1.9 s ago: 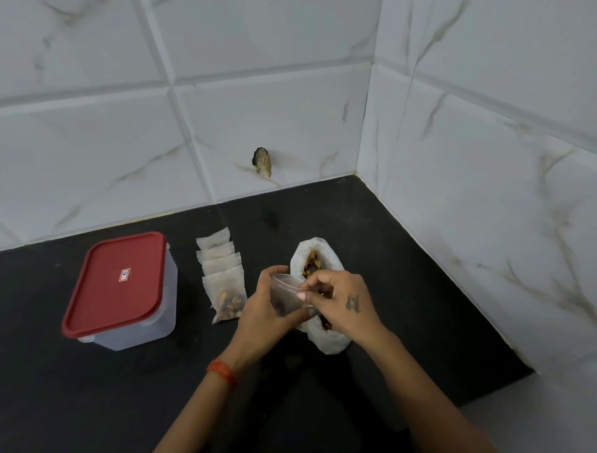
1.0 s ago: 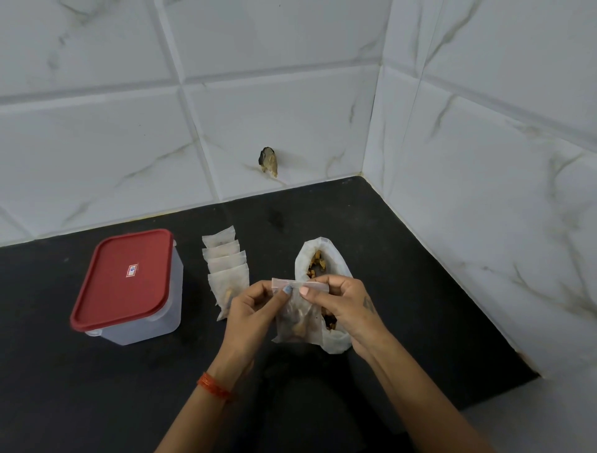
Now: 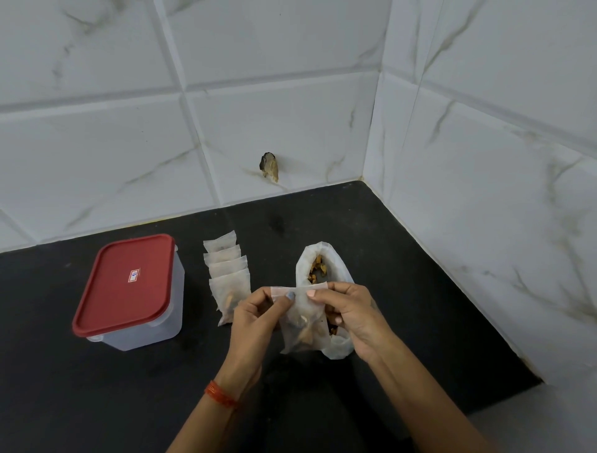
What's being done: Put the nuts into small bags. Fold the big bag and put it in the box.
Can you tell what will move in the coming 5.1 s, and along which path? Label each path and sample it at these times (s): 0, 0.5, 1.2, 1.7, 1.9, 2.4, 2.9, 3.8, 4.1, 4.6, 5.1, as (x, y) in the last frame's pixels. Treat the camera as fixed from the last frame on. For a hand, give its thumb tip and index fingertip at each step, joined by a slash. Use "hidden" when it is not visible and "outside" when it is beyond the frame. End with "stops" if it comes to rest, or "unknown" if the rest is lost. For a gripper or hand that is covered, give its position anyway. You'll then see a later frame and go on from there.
small clear zip bag of nuts: (303, 319) (302, 315) (305, 311) (305, 310) (306, 310) (305, 310) (302, 314) (245, 330) (230, 315) (228, 316) (214, 309)
left hand: (291, 297)/(296, 294) (291, 295)/(296, 296) (290, 293)/(298, 295) (287, 291)/(295, 288) (292, 292)/(297, 287) (290, 292)/(296, 291) (284, 290)/(296, 298) (226, 308)/(227, 304) (225, 316)/(221, 300) (230, 330)/(223, 304) (259, 305)/(251, 276)
right hand: (308, 293)/(305, 295) (305, 293)/(304, 291) (308, 291)/(304, 292) (313, 287)/(309, 286) (313, 285)/(308, 286) (306, 286)/(304, 286) (310, 289)/(306, 293) (262, 309)/(266, 285) (247, 297)/(245, 290) (243, 326)/(238, 293) (273, 297)/(263, 276)

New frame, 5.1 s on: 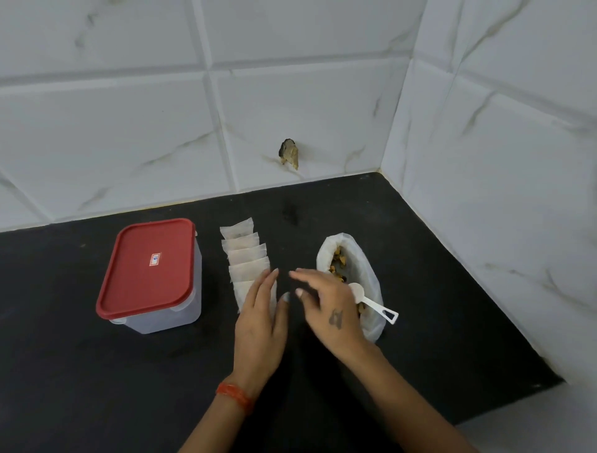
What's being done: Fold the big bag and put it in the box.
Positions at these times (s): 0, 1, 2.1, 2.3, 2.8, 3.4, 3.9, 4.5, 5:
small clear zip bag of nuts: (244, 297) (267, 303) stops
white measuring spoon: (370, 303) (439, 279) (447, 290) stops
big blue-zip plastic bag of nuts: (353, 280) (369, 287) (362, 289) (357, 286) (357, 292) stops
left hand: (285, 295)/(277, 265) (370, 315)/(362, 283) (348, 294)/(327, 265) (336, 293)/(330, 263) (331, 252)/(321, 244) (334, 240)/(337, 244) (339, 242)/(330, 234) (337, 252)/(333, 244) (334, 247)/(311, 229)
right hand: (299, 286)/(289, 266) (442, 286)/(441, 282) (375, 290)/(379, 278) (372, 281)/(376, 262) (356, 252)/(356, 256) (354, 243)/(349, 239) (348, 242)/(345, 238) (353, 249)/(347, 237) (358, 250)/(364, 240)

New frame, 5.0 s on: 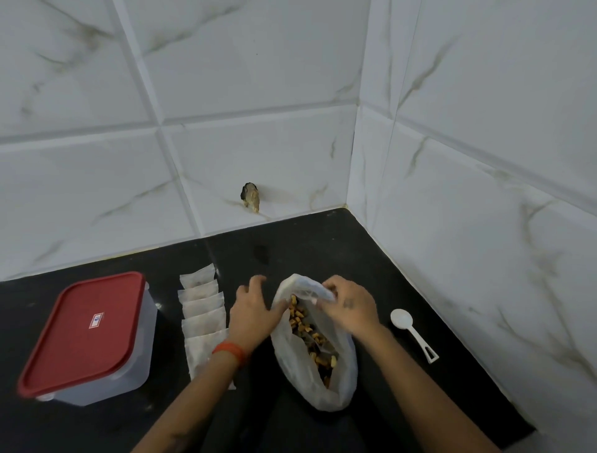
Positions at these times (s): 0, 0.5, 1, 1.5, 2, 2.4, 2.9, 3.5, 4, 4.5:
big blue-zip plastic bag of nuts: (314, 342) (310, 340) (313, 336) (311, 338) (309, 336) (312, 339) (313, 338) (312, 335) (310, 333) (306, 330)
left hand: (288, 294)/(266, 275) (293, 329)/(279, 327) (298, 348)/(284, 336) (315, 371)/(296, 339) (322, 377)/(298, 343) (307, 351)/(309, 349) (305, 348)/(291, 336) (289, 302)/(274, 293) (282, 275)/(280, 271) (285, 264)/(287, 263)
right hand: (314, 295)/(321, 283) (323, 324)/(330, 316) (335, 355)/(340, 347) (331, 376)/(334, 366) (325, 389)/(327, 372) (331, 366)/(329, 361) (322, 361)/(340, 356) (324, 312)/(334, 300) (316, 279)/(316, 273) (307, 267)/(307, 263)

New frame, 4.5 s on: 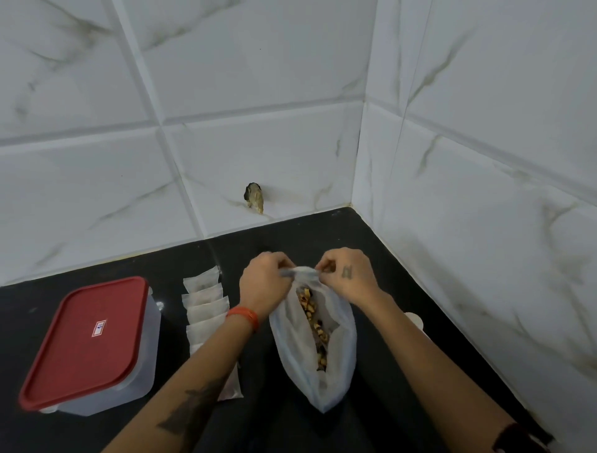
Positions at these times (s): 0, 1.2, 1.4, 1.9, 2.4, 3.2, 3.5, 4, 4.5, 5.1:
big blue-zip plastic bag of nuts: (314, 336) (319, 333) (319, 338) (328, 333) (326, 335) (322, 319) (324, 319) (324, 322) (325, 323) (332, 320)
left hand: (292, 268)/(293, 267) (290, 270)/(289, 264) (296, 272)/(293, 263) (308, 297)/(317, 299) (306, 322)/(303, 313) (303, 331)/(295, 323) (328, 345)/(319, 310) (316, 337)/(300, 315) (323, 338)/(305, 309) (297, 272)/(293, 282)
right hand: (315, 271)/(314, 267) (319, 265)/(315, 259) (314, 276)/(313, 269) (338, 292)/(340, 274) (341, 333)/(340, 320) (348, 321)/(358, 317) (341, 339)/(337, 318) (340, 337)/(351, 320) (349, 330)/(358, 320) (350, 272)/(350, 270)

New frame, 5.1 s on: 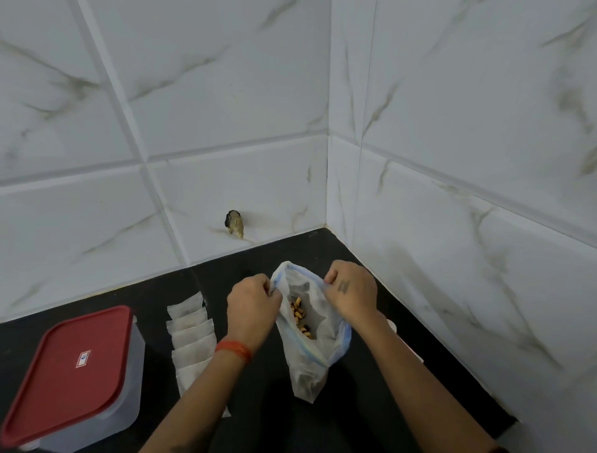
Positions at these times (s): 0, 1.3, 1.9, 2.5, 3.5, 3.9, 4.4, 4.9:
big blue-zip plastic bag of nuts: (311, 329) (312, 326) (308, 322) (308, 323) (314, 322) (310, 323) (301, 319) (289, 323)
left hand: (276, 286)/(273, 296) (278, 263)/(277, 257) (277, 258)/(278, 255) (291, 287)/(283, 284) (315, 337)/(304, 317) (310, 315)/(293, 296) (307, 288)/(296, 282) (278, 319)/(264, 303)
right hand: (324, 283)/(324, 281) (304, 265)/(302, 255) (298, 250)/(295, 246) (304, 276)/(312, 274) (334, 348)/(333, 321) (321, 328)/(324, 299) (302, 339)/(304, 289) (316, 339)/(313, 295)

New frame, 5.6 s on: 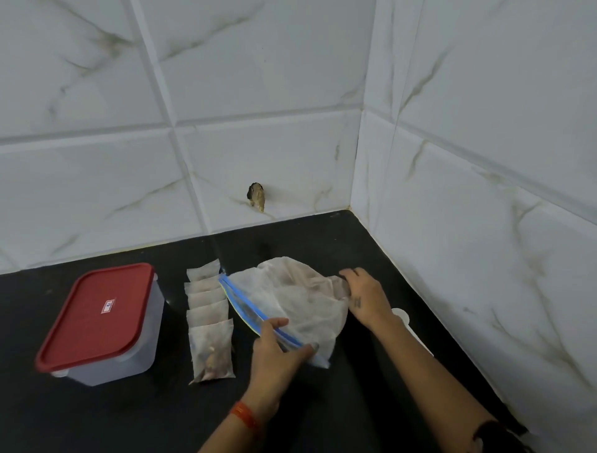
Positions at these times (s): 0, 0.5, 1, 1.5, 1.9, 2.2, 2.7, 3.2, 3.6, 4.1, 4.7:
big blue-zip plastic bag of nuts: (291, 304) (297, 314) (316, 320) (319, 322) (315, 333) (313, 330) (320, 322) (316, 323) (318, 314) stops
left hand: (319, 347)/(294, 321) (344, 395)/(341, 357) (373, 385)/(366, 379) (290, 374)/(302, 338) (294, 388)/(311, 356) (293, 366)/(308, 366) (316, 376)/(313, 358) (321, 391)/(318, 368) (311, 377)/(317, 366) (304, 352)/(309, 350) (314, 363)/(310, 350)
right hand: (342, 286)/(341, 271) (349, 298)/(351, 300) (362, 271)/(360, 272) (296, 256)/(289, 251) (270, 284)/(277, 288) (271, 269)/(275, 267) (308, 265)/(305, 263) (314, 265)/(313, 255) (317, 387)/(318, 363) (314, 367)/(317, 354) (321, 357)/(323, 360)

